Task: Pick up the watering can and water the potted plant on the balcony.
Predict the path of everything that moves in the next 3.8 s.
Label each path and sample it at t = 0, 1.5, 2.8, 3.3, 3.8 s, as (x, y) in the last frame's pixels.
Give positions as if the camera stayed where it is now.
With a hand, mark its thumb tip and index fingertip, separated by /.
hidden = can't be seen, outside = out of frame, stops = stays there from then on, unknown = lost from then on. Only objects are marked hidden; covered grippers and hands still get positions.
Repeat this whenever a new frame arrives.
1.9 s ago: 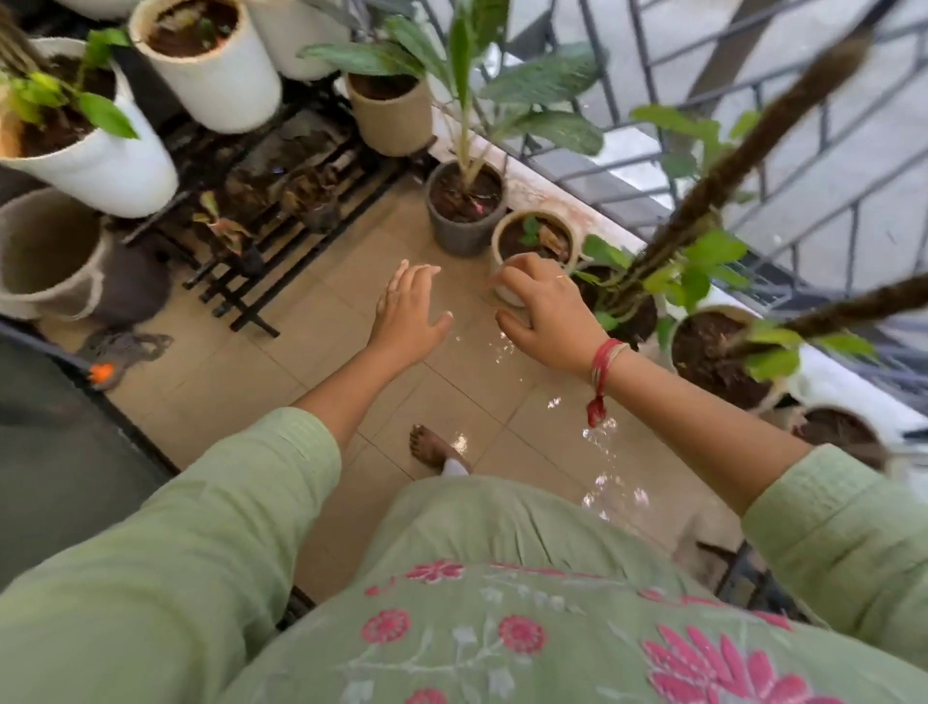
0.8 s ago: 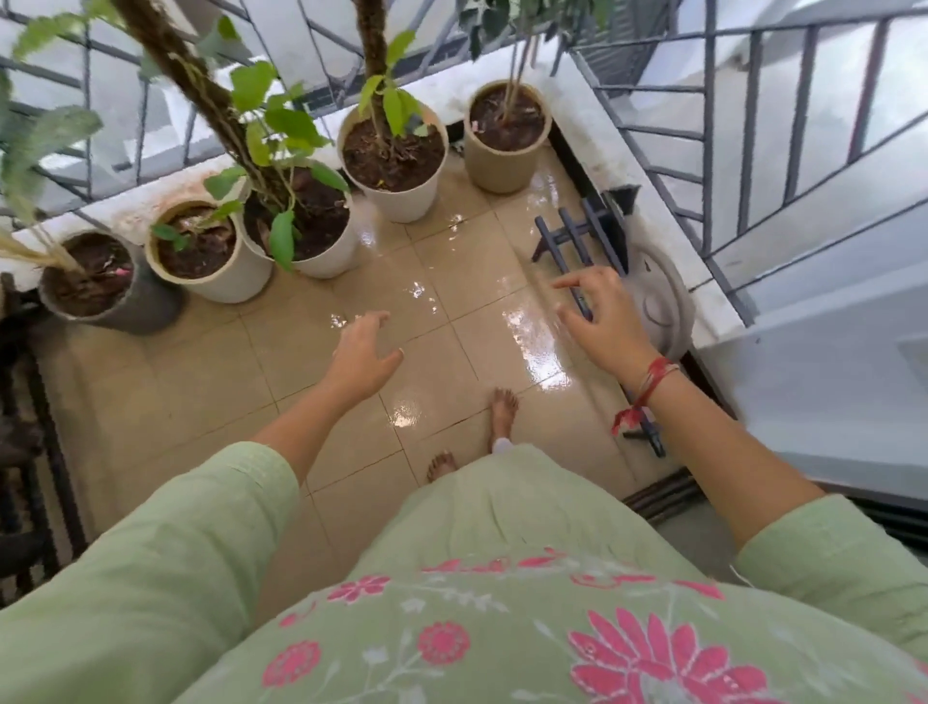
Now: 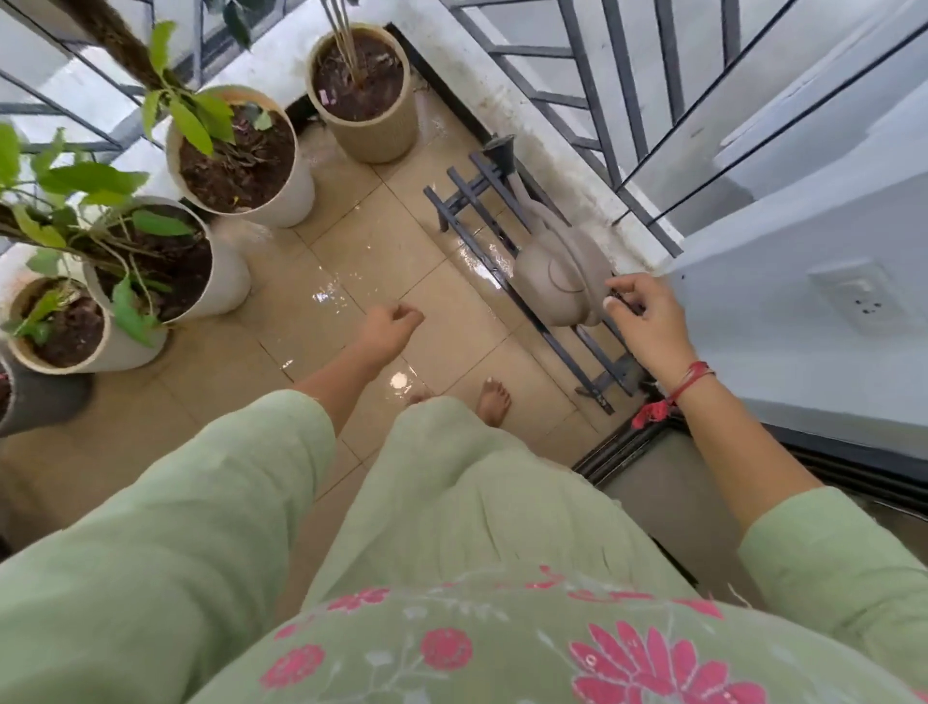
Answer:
grey-brown watering can with black nozzle: (563, 269) (552, 263) (369, 181) (390, 125) (370, 149)
left hand: (420, 314)/(420, 314) (536, 213)/(525, 211) (354, 146)/(359, 151) (398, 133)/(396, 127) (369, 148)/(372, 146)
right hand: (607, 298)/(603, 284) (571, 317)/(576, 319) (376, 179)/(417, 232) (378, 133)/(404, 202) (342, 156)/(354, 191)

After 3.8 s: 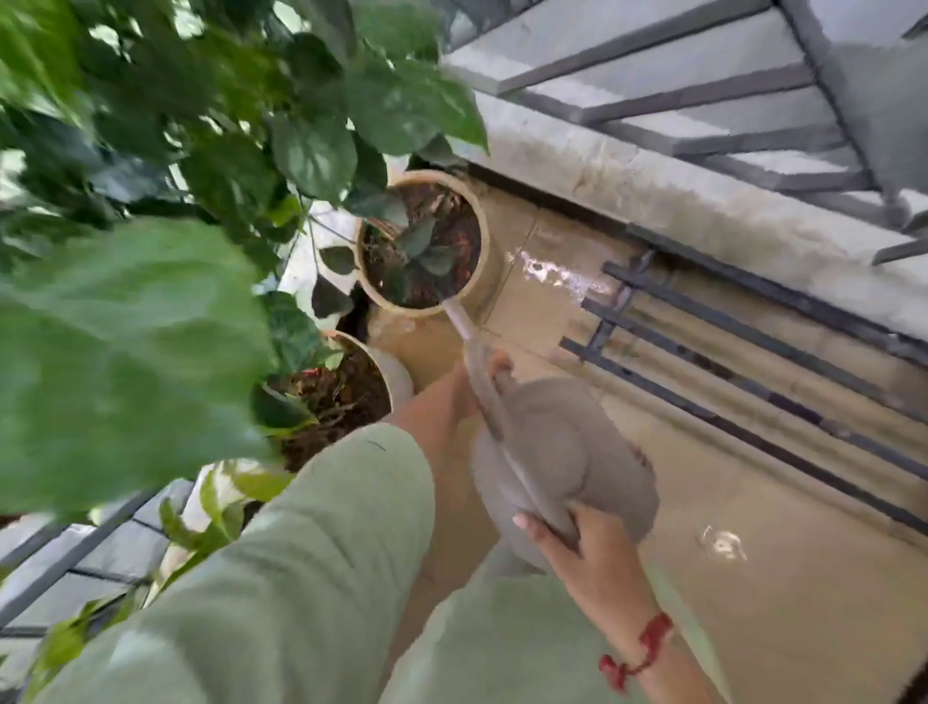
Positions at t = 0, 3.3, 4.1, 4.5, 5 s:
grey-brown watering can with black nozzle: (548, 457) (543, 435) (583, 506) (499, 683) (397, 650)
left hand: (494, 370)/(503, 375) (497, 347)/(493, 352) (523, 390)/(511, 390) (351, 562)/(342, 571) (238, 505)/(228, 482)
right hand: (518, 514)/(556, 552) (535, 466)/(574, 518) (534, 589)/(629, 645) (519, 697)/outside (354, 689)/(446, 656)

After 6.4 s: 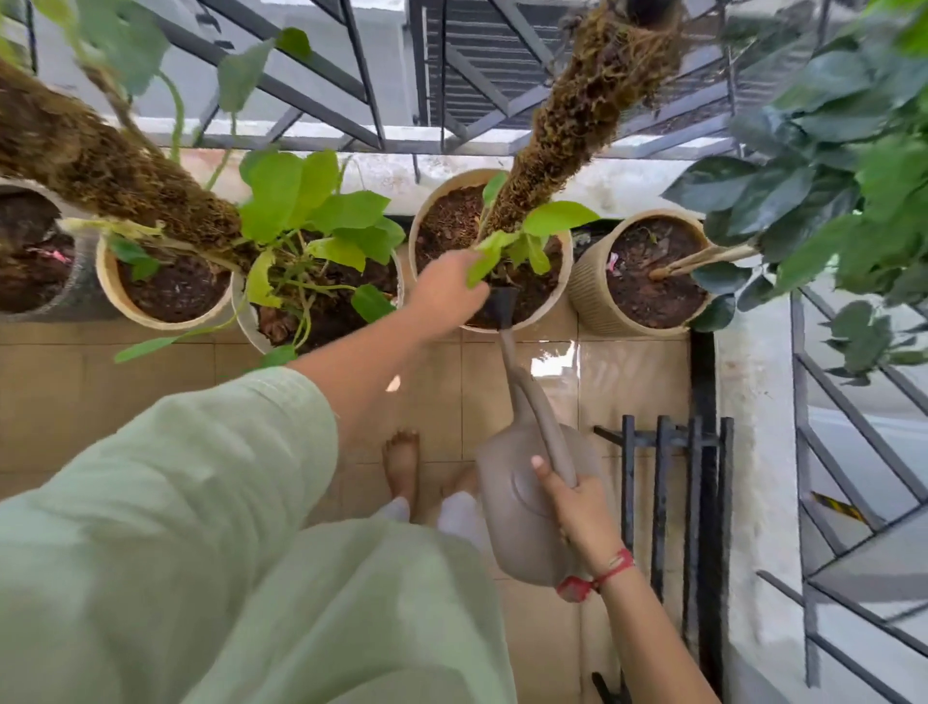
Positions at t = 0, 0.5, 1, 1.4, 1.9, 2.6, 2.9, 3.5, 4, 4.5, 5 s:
grey-brown watering can with black nozzle: (536, 482) (588, 430) (602, 380) (615, 417) (584, 462) (513, 459) (443, 507) (371, 490) (394, 491) (349, 475) (320, 472)
left hand: (478, 283)/(479, 257) (462, 267)/(465, 250) (452, 253)/(461, 238) (460, 263)/(476, 250) (531, 303)/(533, 276) (339, 383)/(341, 383) (301, 331)/(300, 336) (248, 320)/(269, 335) (244, 330)/(262, 321) (270, 303)/(274, 298) (264, 299)/(268, 296)
right hand: (533, 457)/(546, 495) (595, 389)/(605, 419) (608, 328)/(630, 365) (616, 390)/(628, 423) (576, 462)/(590, 488) (511, 486)/(534, 521) (462, 544)/(484, 581) (376, 510)/(379, 532) (385, 515)/(422, 542) (349, 476)/(370, 500) (316, 463)/(340, 487)

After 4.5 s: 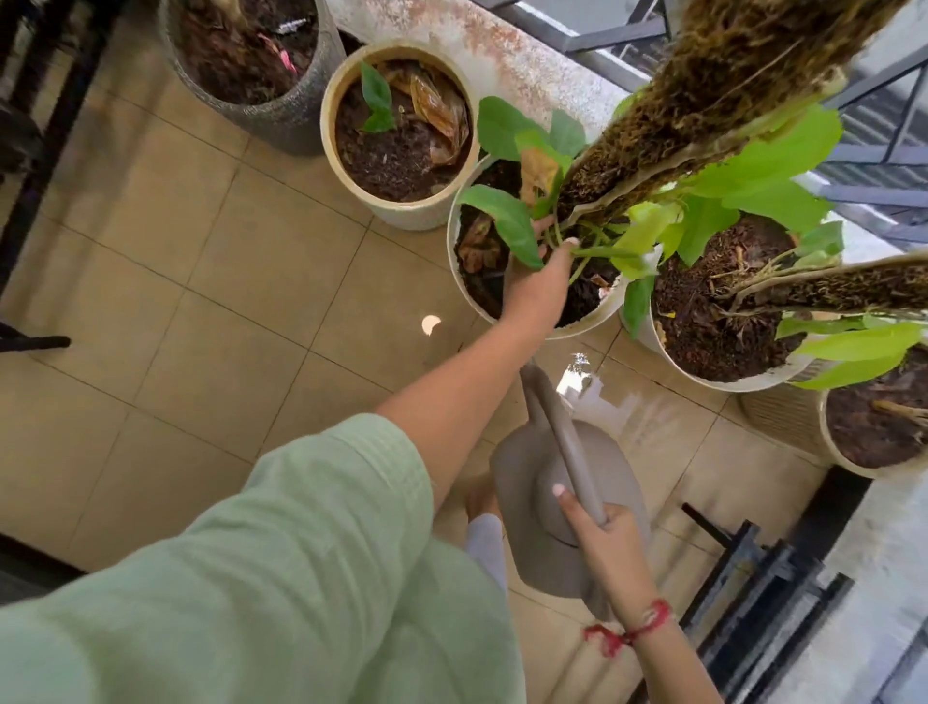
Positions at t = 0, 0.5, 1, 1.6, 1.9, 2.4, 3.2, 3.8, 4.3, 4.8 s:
grey-brown watering can with black nozzle: (560, 486) (535, 468) (592, 533) (647, 469) (658, 471) (637, 543) (530, 485) (409, 364) (361, 272) (339, 311)
left hand: (567, 250)/(554, 241) (571, 244)/(555, 237) (542, 211)/(545, 235) (506, 212)/(517, 232) (504, 216)/(514, 229) (535, 246)/(525, 259) (569, 364)/(572, 275) (389, 232)/(410, 173) (288, 161)/(300, 158) (326, 117)/(339, 131)
right hand: (554, 484)/(585, 532) (531, 455)/(557, 500) (600, 504)/(613, 547) (675, 419)/(692, 468) (684, 419)/(705, 468) (639, 512)/(665, 559) (535, 468)/(552, 504) (417, 382)/(432, 430) (384, 288)/(386, 304) (357, 322)/(356, 344)

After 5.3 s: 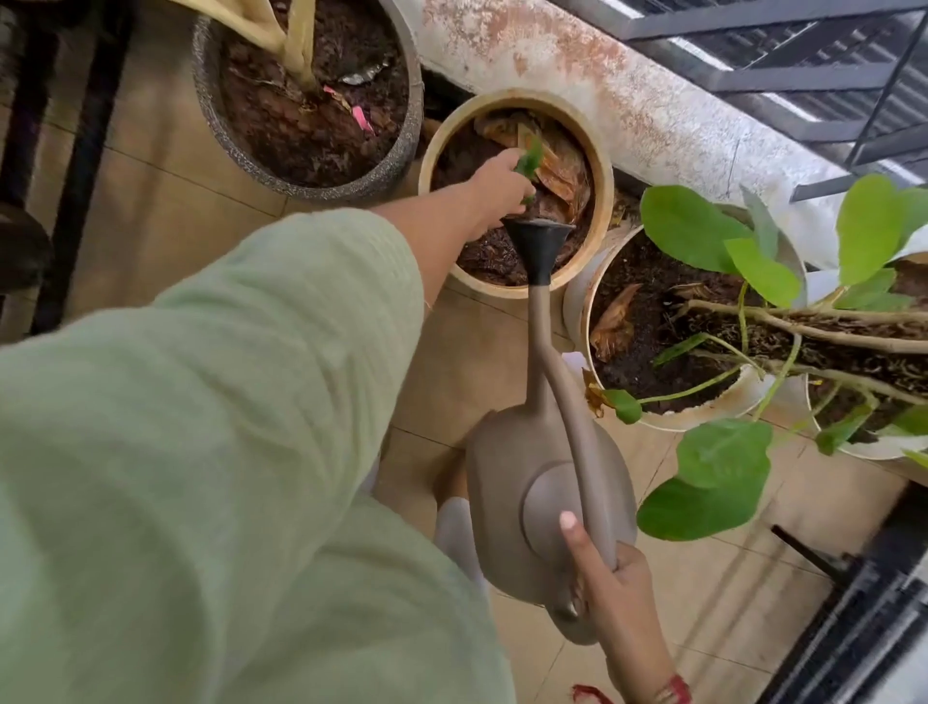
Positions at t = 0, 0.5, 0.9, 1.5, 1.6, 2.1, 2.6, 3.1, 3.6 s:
grey-brown watering can with black nozzle: (551, 491) (562, 493) (545, 465) (569, 472) (571, 462) (550, 447) (559, 500) (582, 519) (367, 383)
left hand: (524, 193)/(530, 164) (499, 164)/(488, 173) (499, 117)/(476, 141) (504, 219)/(501, 234) (505, 211)/(514, 232) (492, 208)/(531, 225) (470, 250)/(501, 262) (349, 239)/(385, 231) (182, 106)/(237, 107)
right hand: (556, 512)/(594, 581) (556, 494)/(594, 550) (538, 458)/(568, 519) (613, 452)/(640, 523) (612, 442)/(642, 514) (572, 442)/(618, 520) (592, 574)/(642, 615) (597, 597)/outside (393, 400)/(422, 466)

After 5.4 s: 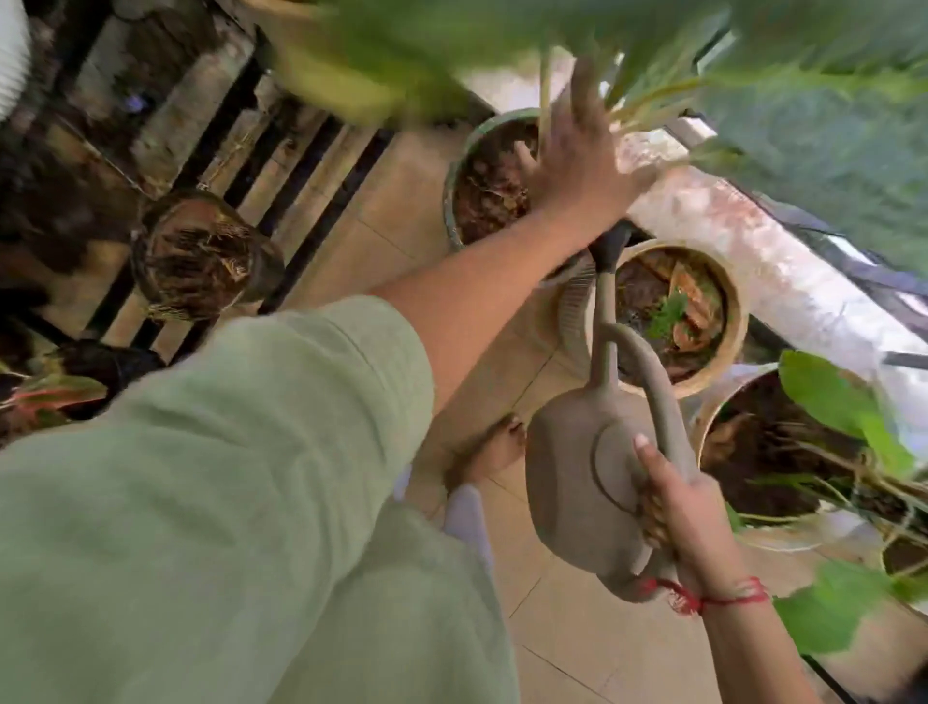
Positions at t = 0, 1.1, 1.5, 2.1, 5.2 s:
grey-brown watering can with black nozzle: (603, 467) (543, 463) (529, 417) (569, 481) (247, 132)
left hand: (644, 169)/(572, 74) (640, 138)/(575, 122) unknown
right hand: (641, 429)/(665, 463) (553, 420)/(582, 476) (542, 348)/(571, 390) (588, 454)/(618, 501) (265, 112)/(314, 136)

